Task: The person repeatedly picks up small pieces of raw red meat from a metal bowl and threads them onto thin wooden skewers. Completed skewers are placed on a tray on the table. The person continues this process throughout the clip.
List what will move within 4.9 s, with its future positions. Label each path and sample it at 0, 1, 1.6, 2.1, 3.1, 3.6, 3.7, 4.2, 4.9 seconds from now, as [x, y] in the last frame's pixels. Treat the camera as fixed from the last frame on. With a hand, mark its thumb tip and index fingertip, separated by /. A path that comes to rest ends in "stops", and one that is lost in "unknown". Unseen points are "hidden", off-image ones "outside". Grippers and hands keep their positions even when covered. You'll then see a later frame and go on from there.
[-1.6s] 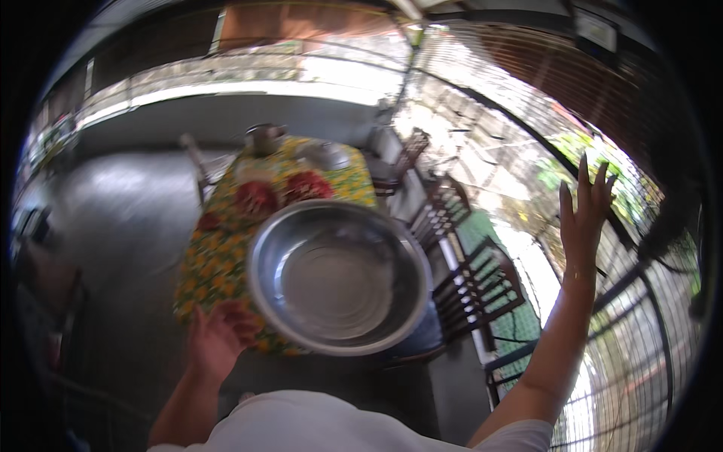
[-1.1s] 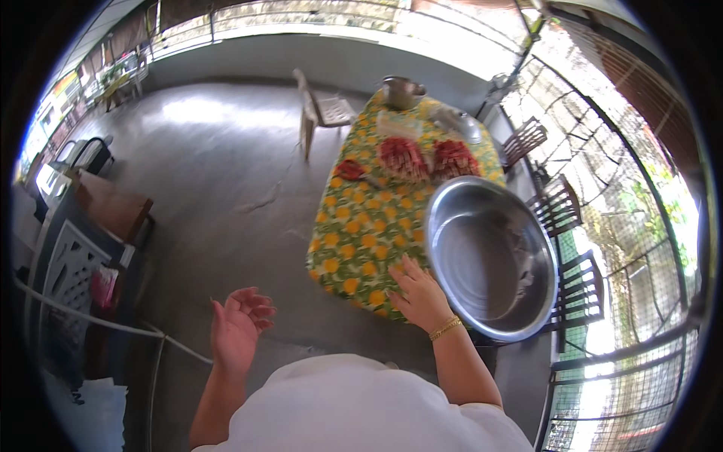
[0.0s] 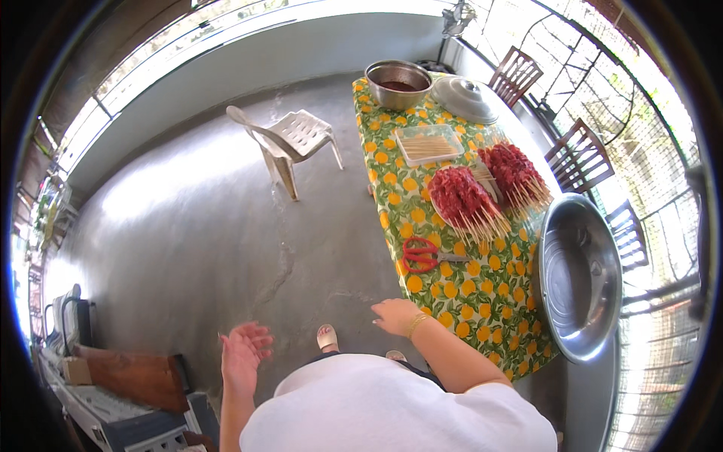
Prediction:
thin wooden skewer: hidden hidden hidden hidden [416, 120] [415, 98] [414, 97] [410, 96] [404, 93]
left hand: [220, 335]/[254, 325] [384, 126]/[389, 116] [395, 115]/[396, 114] [386, 127]/[387, 125] [413, 107]/[415, 110] [413, 101]/[414, 105] [413, 100]/[414, 104] [414, 98]/[416, 103] [414, 93]/[417, 99]
right hand: [374, 321]/[375, 310] [404, 153]/[408, 156] [418, 176]/[424, 187] [422, 168]/[425, 176] [408, 117]/[411, 123] [402, 106]/[405, 111] [401, 106]/[403, 111] [398, 104]/[400, 109] [394, 104]/[396, 106]

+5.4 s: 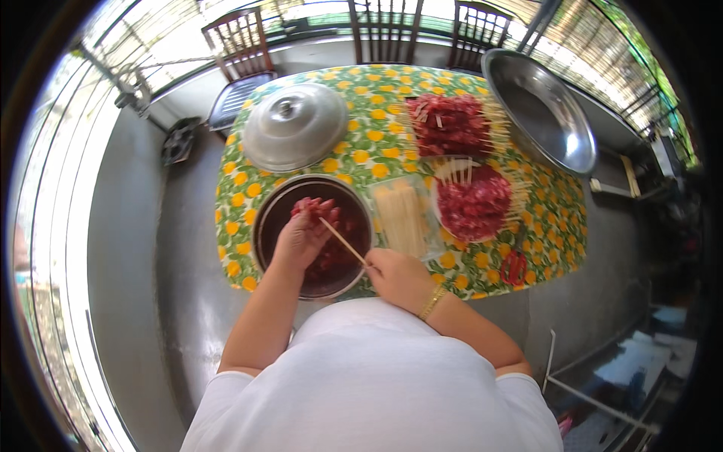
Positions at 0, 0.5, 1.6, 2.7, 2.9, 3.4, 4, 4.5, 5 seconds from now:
small piece of raw red meat: [307, 207] [303, 207] [319, 212] [311, 208] [308, 208] [308, 205] [321, 207] [326, 211] [329, 225]
left hand: [305, 204]/[316, 202] [309, 202]/[317, 203] [316, 207]/[325, 213] [316, 204]/[318, 203] [319, 203]/[322, 202] [313, 201]/[312, 197] [312, 199]/[317, 198] [311, 195]/[320, 199] [322, 205]/[330, 210]
right hand: [368, 267]/[372, 266] [369, 265]/[369, 264] [368, 266]/[370, 264] [375, 254]/[372, 259] [378, 252]/[375, 254] [372, 254]/[370, 252] [367, 257]/[364, 256] [380, 255]/[372, 250] [398, 247]/[386, 243]

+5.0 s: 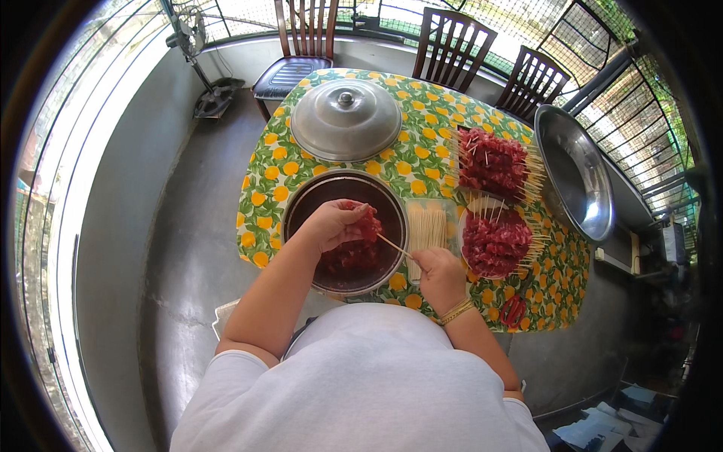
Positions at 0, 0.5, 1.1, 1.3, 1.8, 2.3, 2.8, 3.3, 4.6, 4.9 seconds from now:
thin wooden skewer: [390, 242] [383, 244] [378, 248] [380, 244] [376, 237] [376, 237] [369, 236] [376, 224] [386, 231] [384, 236]
small piece of raw red meat: [367, 225] [367, 222] [368, 225] [367, 216] [366, 211] [367, 213] [355, 207] [371, 214] [384, 227] [382, 232]
left hand: [366, 204]/[371, 211] [366, 202]/[370, 207] [367, 204]/[370, 211] [358, 197]/[364, 202] [355, 190]/[366, 190] [357, 193]/[366, 197] [343, 181]/[350, 187] [364, 190]/[371, 202] [344, 212]/[341, 208] [336, 187]/[337, 189]
right hand: [426, 264]/[416, 257] [405, 270]/[402, 267] [392, 269]/[383, 275] [393, 261]/[384, 265] [393, 264]/[389, 259] [395, 262]/[392, 258] [387, 265]/[389, 262] [388, 252]/[385, 252] [398, 265]/[396, 265] [398, 269]/[397, 270]

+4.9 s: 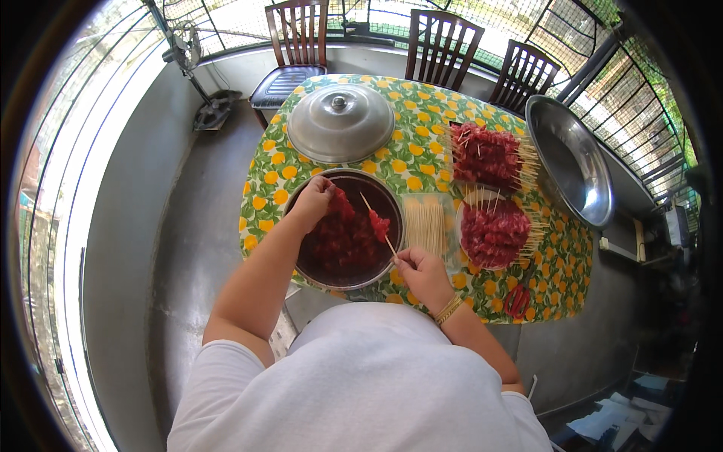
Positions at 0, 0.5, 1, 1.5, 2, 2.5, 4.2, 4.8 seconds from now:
strip of raw red meat: [339, 201] [343, 207] [347, 209] [342, 197] [345, 192] [349, 199] [355, 206] [355, 208]
left hand: [333, 187]/[335, 188] [335, 195]/[337, 192] [346, 208]/[344, 195] [339, 189]/[347, 186] [345, 190]/[352, 187] [349, 192]/[354, 193] [352, 197]/[360, 197] [345, 200]/[362, 202]
right hand: [396, 261]/[396, 262] [395, 267]/[396, 268] [398, 266]/[398, 269] [400, 267]/[400, 267] [401, 264]/[402, 262] [403, 260]/[404, 257] [394, 266]/[394, 267] [409, 259]/[410, 257]

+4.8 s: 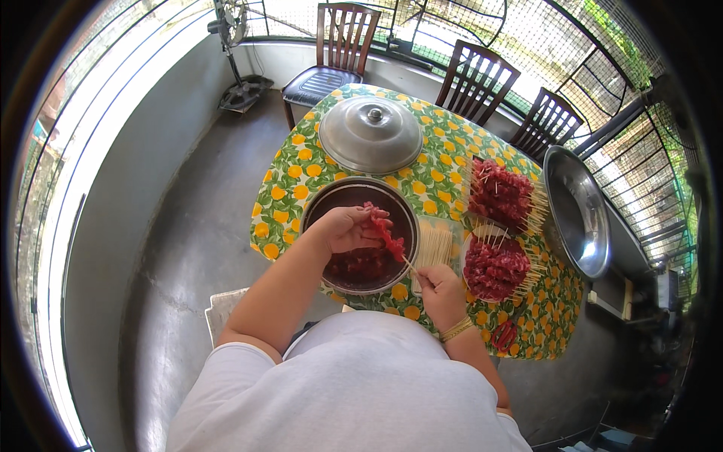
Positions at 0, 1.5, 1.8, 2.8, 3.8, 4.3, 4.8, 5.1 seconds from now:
strip of raw red meat: [376, 218] [375, 210] [377, 207] [376, 210] [386, 206] [382, 201] stops
left hand: [368, 209]/[384, 214] [366, 200]/[379, 202] [370, 201]/[381, 199] [371, 196]/[377, 195] [379, 203]/[391, 205] [379, 191]/[384, 191] [383, 189]/[390, 193] [376, 180]/[388, 185]

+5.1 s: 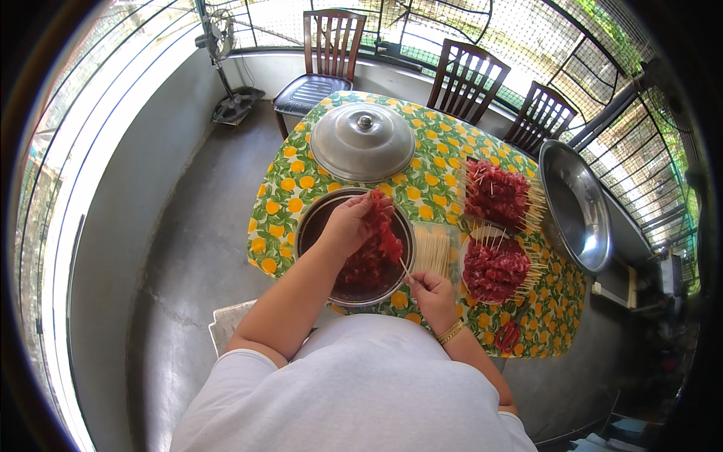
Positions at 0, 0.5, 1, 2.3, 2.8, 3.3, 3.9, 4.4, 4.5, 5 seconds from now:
left hand: [368, 191]/[380, 194] [377, 199]/[387, 205] [376, 202]/[385, 209] [374, 201]/[381, 199] [367, 197]/[379, 208] [370, 197]/[377, 216] [381, 215]/[386, 216] [386, 221]/[388, 219] [385, 220]/[388, 217] [382, 236]/[386, 229]
right hand: [410, 281]/[405, 281] [410, 285]/[406, 285] [405, 280]/[397, 284] [400, 279]/[395, 280] [392, 271]/[394, 272] [385, 275]/[382, 276] [394, 264]/[388, 267] [395, 264]/[389, 265] [394, 266]/[388, 267] [401, 259]/[394, 262]

